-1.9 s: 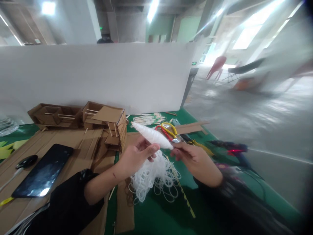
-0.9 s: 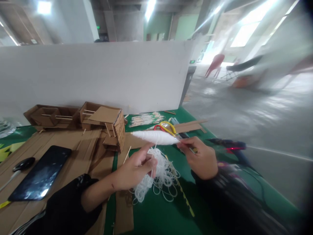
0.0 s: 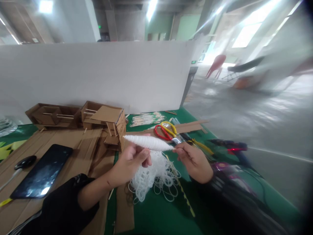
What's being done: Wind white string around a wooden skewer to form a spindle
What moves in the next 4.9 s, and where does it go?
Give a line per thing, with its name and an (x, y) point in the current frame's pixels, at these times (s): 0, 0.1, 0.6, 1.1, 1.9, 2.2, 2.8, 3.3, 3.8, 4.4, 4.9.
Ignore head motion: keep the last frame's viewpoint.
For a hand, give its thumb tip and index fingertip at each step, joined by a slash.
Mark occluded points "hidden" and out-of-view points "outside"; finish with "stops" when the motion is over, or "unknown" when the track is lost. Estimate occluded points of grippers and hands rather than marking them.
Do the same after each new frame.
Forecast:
white string spindle on wooden skewer: (149, 142) (150, 142) (151, 140) (153, 139) (156, 144) (156, 147) (152, 143) (147, 141) (144, 140) stops
tangled bundle of white string: (154, 174) (154, 174) (153, 174) (148, 166) (150, 170) (148, 173) stops
left hand: (149, 148)/(151, 137) (147, 147)/(148, 135) (145, 143)/(143, 133) (145, 142)/(142, 135) (149, 150)/(148, 141) (153, 154)/(153, 144) (149, 147)/(149, 148) (148, 147)/(147, 150) (148, 147)/(148, 148) (151, 149)/(150, 154) (151, 151)/(147, 150)
right hand: (178, 148)/(175, 153) (179, 147)/(175, 153) (180, 146)/(178, 146) (186, 142)/(183, 153) (193, 138)/(191, 157) (197, 138)/(193, 162) (183, 143)/(184, 152) (180, 146)/(178, 155) (177, 151)/(177, 167) (174, 152)/(172, 151) (178, 153)/(175, 170)

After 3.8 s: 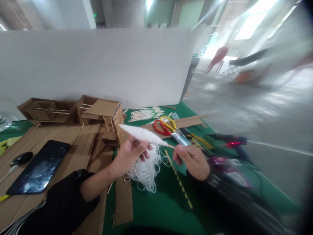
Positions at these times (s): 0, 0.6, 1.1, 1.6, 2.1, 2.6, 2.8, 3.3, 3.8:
left hand: (147, 142)/(146, 143) (149, 143)/(148, 149) (150, 146)/(146, 145) (150, 144)/(147, 150) (146, 141)/(142, 139) (145, 139)/(143, 136) (144, 138)/(143, 135) (143, 137)/(143, 137) (144, 139)/(143, 131)
right hand: (176, 145)/(176, 161) (173, 146)/(171, 146) (178, 147)/(174, 165) (175, 149)/(171, 145) (183, 144)/(179, 160) (174, 147)/(172, 143) (173, 145)/(172, 145) (176, 143)/(173, 151) (176, 143)/(172, 144)

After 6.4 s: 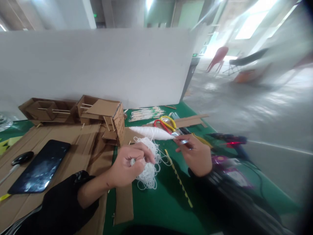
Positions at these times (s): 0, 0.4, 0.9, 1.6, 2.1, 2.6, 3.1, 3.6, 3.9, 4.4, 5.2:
white string spindle on wooden skewer: (153, 133) (156, 142) (145, 141) (151, 131) (150, 131) (148, 138) (144, 136) (145, 137) (145, 137) (145, 138) (143, 137)
left hand: (146, 160)/(137, 172) (156, 152)/(151, 138) (146, 139)/(149, 136) (154, 151)/(151, 160) (148, 146)/(146, 157) (146, 144)/(146, 157) (143, 141)/(144, 156) (144, 142)/(147, 156) (144, 141)/(147, 155) (146, 143)/(149, 157) (148, 147)/(151, 160)
right hand: (176, 139)/(176, 139) (180, 139)/(177, 140) (171, 147)/(167, 145) (178, 142)/(174, 138) (178, 143)/(173, 143) (183, 141)/(181, 157) (174, 146)/(174, 147) (178, 144)/(175, 152) (174, 148)/(174, 147) (177, 146)/(173, 151) (175, 147)/(171, 154)

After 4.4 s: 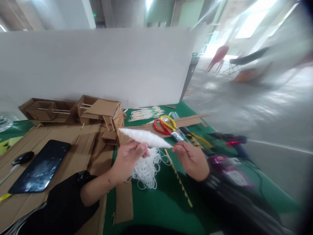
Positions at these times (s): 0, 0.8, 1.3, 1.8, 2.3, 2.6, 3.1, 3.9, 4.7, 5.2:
right hand: (176, 146)/(173, 151) (175, 147)/(171, 153) (172, 148)/(171, 149) (170, 150)/(171, 148) (175, 146)/(172, 150) (173, 147)/(171, 147) (177, 145)/(174, 149) (180, 143)/(177, 151) (178, 144)/(176, 153) (177, 143)/(175, 147)

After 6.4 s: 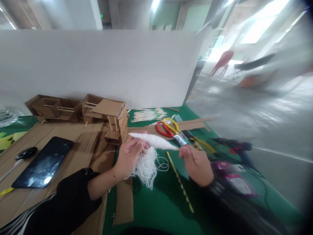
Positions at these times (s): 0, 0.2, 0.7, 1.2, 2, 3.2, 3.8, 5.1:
white string spindle on wooden skewer: (153, 140) (152, 139) (150, 140) (150, 140) (149, 141) (162, 153) (158, 157) (166, 150)
tangled bundle of white string: (146, 165) (145, 164) (146, 164) (148, 167) (150, 169) (158, 181) (148, 173) (149, 171)
left hand: (144, 140)/(148, 150) (142, 139)/(147, 147) (143, 141)/(148, 149) (148, 146)/(153, 153) (149, 147)/(155, 151) (158, 191)/(159, 163) (145, 178)/(145, 184) (147, 176)/(151, 167)
right hand: (183, 147)/(182, 159) (179, 148)/(177, 147) (182, 148)/(179, 153) (182, 146)/(184, 164) (179, 148)/(176, 150) (163, 162)/(162, 159) (153, 167)/(156, 163) (157, 162)/(159, 156)

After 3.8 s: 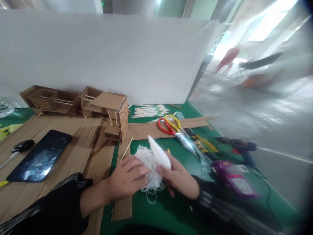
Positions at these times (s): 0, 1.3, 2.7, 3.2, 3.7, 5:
white string spindle on wooden skewer: (159, 154) (168, 148) (159, 157) (169, 149) (169, 155) (165, 149)
left hand: (146, 176)/(146, 182) (147, 174)/(152, 164) (147, 163)/(141, 158) (144, 163)/(140, 153) (141, 166)/(146, 169) (143, 169)/(143, 174)
right hand: (155, 165)/(157, 160) (158, 159)/(160, 154) (158, 166)/(160, 160) (162, 157)/(166, 153) (160, 166)/(159, 158) (157, 162)/(158, 157)

